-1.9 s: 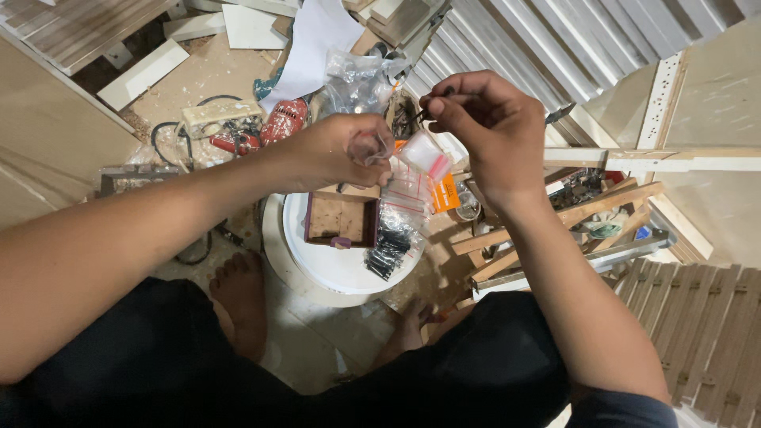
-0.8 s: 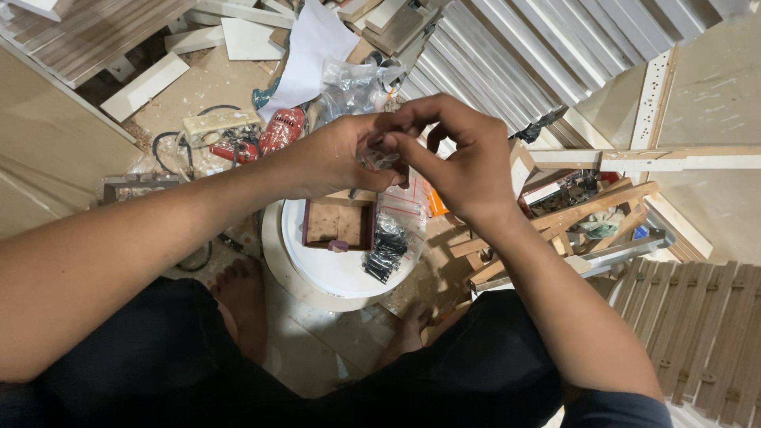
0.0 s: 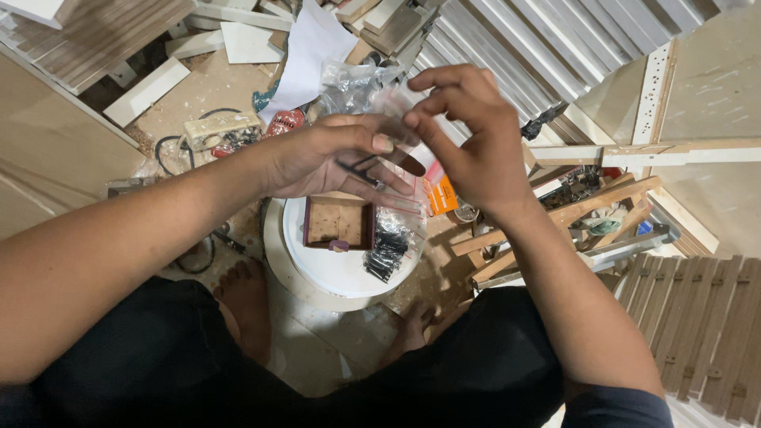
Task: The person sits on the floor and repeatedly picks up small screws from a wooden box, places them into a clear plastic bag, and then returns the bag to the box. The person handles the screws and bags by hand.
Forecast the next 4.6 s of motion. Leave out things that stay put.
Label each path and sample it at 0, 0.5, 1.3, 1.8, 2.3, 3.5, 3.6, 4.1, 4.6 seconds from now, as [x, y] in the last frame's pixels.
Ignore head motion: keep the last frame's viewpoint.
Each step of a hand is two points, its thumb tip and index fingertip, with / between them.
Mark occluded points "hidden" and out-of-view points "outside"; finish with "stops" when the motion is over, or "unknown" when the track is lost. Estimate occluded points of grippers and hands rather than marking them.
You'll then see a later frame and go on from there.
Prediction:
small clear zip bag with black screws: [385, 143] [398, 122] [418, 85] [411, 87] [404, 88] [402, 90] [406, 90] [415, 87] [413, 86]
left hand: [390, 147]/[418, 138] [388, 148]/[409, 136] [381, 98]/[385, 87] [377, 76]/[383, 74] [382, 91]/[383, 76] [373, 77]/[373, 74] [369, 76]/[390, 66] [369, 76]/[390, 79] [370, 67]/[385, 78]
right hand: [406, 117]/[412, 123] [438, 103]/[423, 116] [419, 99]/[425, 93] [416, 98]/[432, 100] [403, 115]/[406, 92] [431, 99]/[411, 102] [437, 92]/[418, 100] [451, 79]/[444, 112] [448, 77]/[432, 95]

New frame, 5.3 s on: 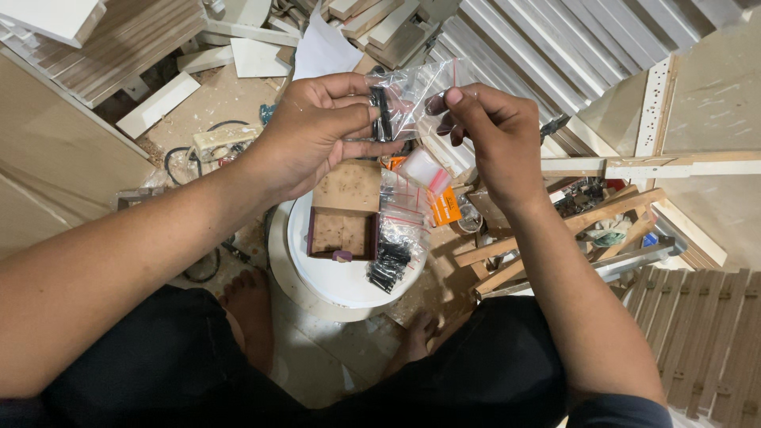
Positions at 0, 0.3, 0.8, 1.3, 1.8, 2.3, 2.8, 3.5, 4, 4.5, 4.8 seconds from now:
small clear zip bag with black screws: [414, 101] [413, 102] [412, 100] [410, 103] [367, 142] [348, 146] [361, 151] [314, 113] [306, 142] [353, 180] [346, 193]
single black screw: hidden hidden hidden hidden [331, 246] [331, 246] hidden hidden [391, 139] [374, 177] hidden
left hand: [381, 110]/[391, 95] [380, 113]/[393, 94] [381, 108]/[391, 93] [382, 109]/[389, 97] [388, 212]/[388, 125] [373, 166]/[364, 160] [383, 174]/[370, 165] [357, 140]/[336, 108] [347, 172]/[332, 151] [383, 217]/[385, 184] [384, 226]/[389, 191]
right hand: [451, 92]/[433, 112] [450, 93]/[433, 111] [449, 91]/[431, 110] [448, 94]/[431, 112] [371, 153]/[363, 162] [386, 211]/[360, 221] [344, 274]/[325, 260] [343, 248]/[329, 241] [393, 140]/[402, 135] [377, 163]/[379, 158] [361, 177]/[362, 173]

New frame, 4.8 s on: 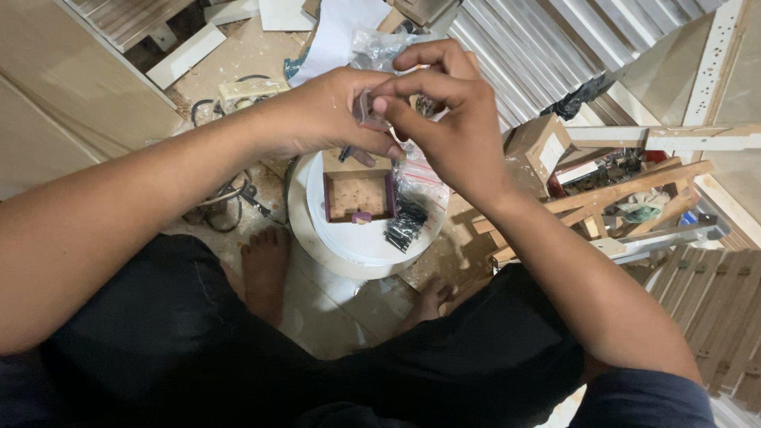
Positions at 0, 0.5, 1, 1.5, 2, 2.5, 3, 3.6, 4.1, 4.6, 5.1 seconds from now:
small clear zip bag with black screws: [363, 119] [348, 149] [337, 166] [334, 161] [333, 154] [333, 146] [327, 151] [341, 150] [409, 131] [461, 122] [463, 158]
purple cardboard box with open lid: [359, 184] [359, 184] [366, 178] [364, 160] [372, 163] [372, 163] [372, 163] [372, 163] [372, 163] [372, 163] [376, 159]
left hand: [400, 159]/[407, 122] [360, 169]/[364, 162] [349, 186]/[352, 182] [342, 176]/[349, 172] [345, 168]/[349, 167] [348, 160]/[350, 160] [343, 167]/[345, 161] [353, 167]/[361, 162] [418, 148]/[433, 117] [404, 151]/[418, 136] [357, 170]/[363, 167]
right hand: [378, 99]/[379, 95] [400, 166]/[400, 141] [370, 226]/[376, 228] [364, 222]/[346, 204] [402, 221]/[415, 138] [398, 191]/[409, 165] [412, 185]/[415, 172] [419, 175]/[433, 142] [420, 138]/[417, 105] [475, 109]/[479, 110] [481, 169]/[480, 169]

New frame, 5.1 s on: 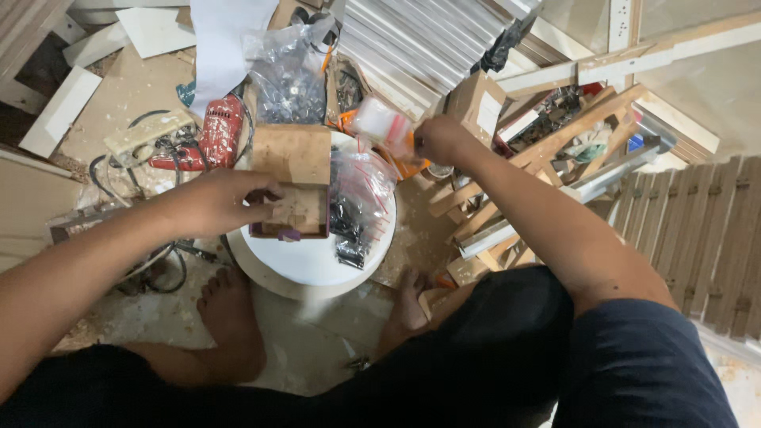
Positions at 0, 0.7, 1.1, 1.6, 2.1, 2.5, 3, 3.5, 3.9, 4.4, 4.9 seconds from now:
small clear zip bag with black screws: hidden hidden [356, 189] [286, 210] [291, 215] hidden hidden hidden hidden hidden hidden
small clear zip bag with black screws: hidden hidden hidden hidden hidden hidden [340, 187] [338, 182] [299, 204] [263, 219] [272, 216]
left hand: [271, 205]/[280, 196] [278, 198]/[285, 192] [266, 206]/[272, 195] [251, 196]/[263, 189] [261, 212]/[272, 210] [309, 223]/[321, 210] [292, 221]/[320, 213] [302, 217]/[299, 214] [252, 217]/[254, 220] [260, 222]/[265, 204] [258, 216]/[255, 217]
right hand: [420, 149]/[419, 149] [350, 163]/[385, 174] [391, 189]/[385, 189] [303, 195]/[294, 188] [346, 182]/[349, 172] [352, 190]/[356, 170] [351, 197]/[354, 186] [345, 185]/[339, 170] [306, 207]/[289, 187] [319, 158]/[316, 156] [354, 194]/[357, 185]

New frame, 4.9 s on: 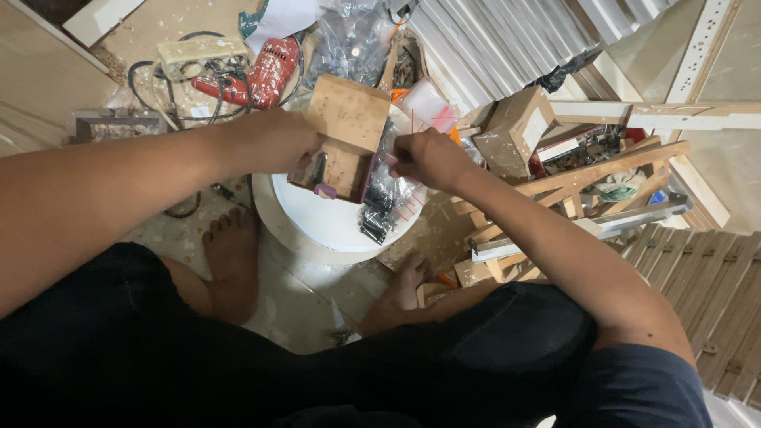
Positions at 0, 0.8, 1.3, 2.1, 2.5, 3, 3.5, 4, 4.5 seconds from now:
small clear zip bag with black screws: [385, 172] [343, 166] [319, 157] [307, 162] hidden hidden hidden hidden hidden
small clear zip bag with black screws: hidden hidden hidden [388, 177] [339, 158] [316, 158] [317, 164] hidden hidden
small clear zip bag with black screws: hidden hidden hidden hidden hidden hidden [388, 173] [386, 168] [326, 159]
left hand: [303, 164]/[299, 164] [297, 161]/[308, 156] [334, 158]/[313, 162] [299, 156]/[298, 149] [302, 160]/[300, 155] [306, 154]/[301, 149] [308, 161]/[297, 157] [289, 159]/[306, 129] [306, 155]/[311, 151]
right hand: [398, 170]/[402, 161] [362, 156]/[368, 161] [359, 141]/[343, 136] [397, 183]/[401, 177] [353, 159]/[353, 155] [333, 142]/[326, 142] [392, 183]/[407, 174] [391, 167]/[389, 150] [335, 148]/[327, 121]

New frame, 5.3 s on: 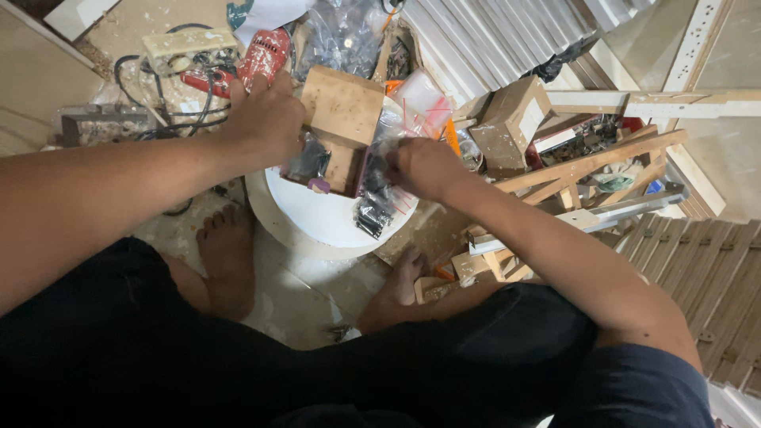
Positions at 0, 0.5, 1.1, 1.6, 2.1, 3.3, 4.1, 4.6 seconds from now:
small clear zip bag with black screws: [380, 166] [350, 144] [316, 158] [322, 162] hidden hidden hidden hidden
small clear zip bag with black screws: hidden hidden hidden [384, 158] [387, 142] [340, 162] [330, 165] hidden
small clear zip bag with black screws: hidden hidden hidden hidden hidden hidden [387, 169] [362, 166]
left hand: [275, 151]/[289, 146] [295, 144]/[290, 119] [317, 130]/[303, 135] [308, 166]/[302, 156] [295, 168]/[288, 159] [294, 149]/[320, 141] [321, 193]/[319, 178] [301, 180]/[296, 167]
right hand: [386, 175]/[400, 168] [354, 144]/[371, 148] [338, 126]/[324, 127] [392, 173]/[414, 160] [399, 143]/[402, 126] [364, 116]/[370, 120] [411, 179]/[401, 172] [388, 168]/[372, 165]

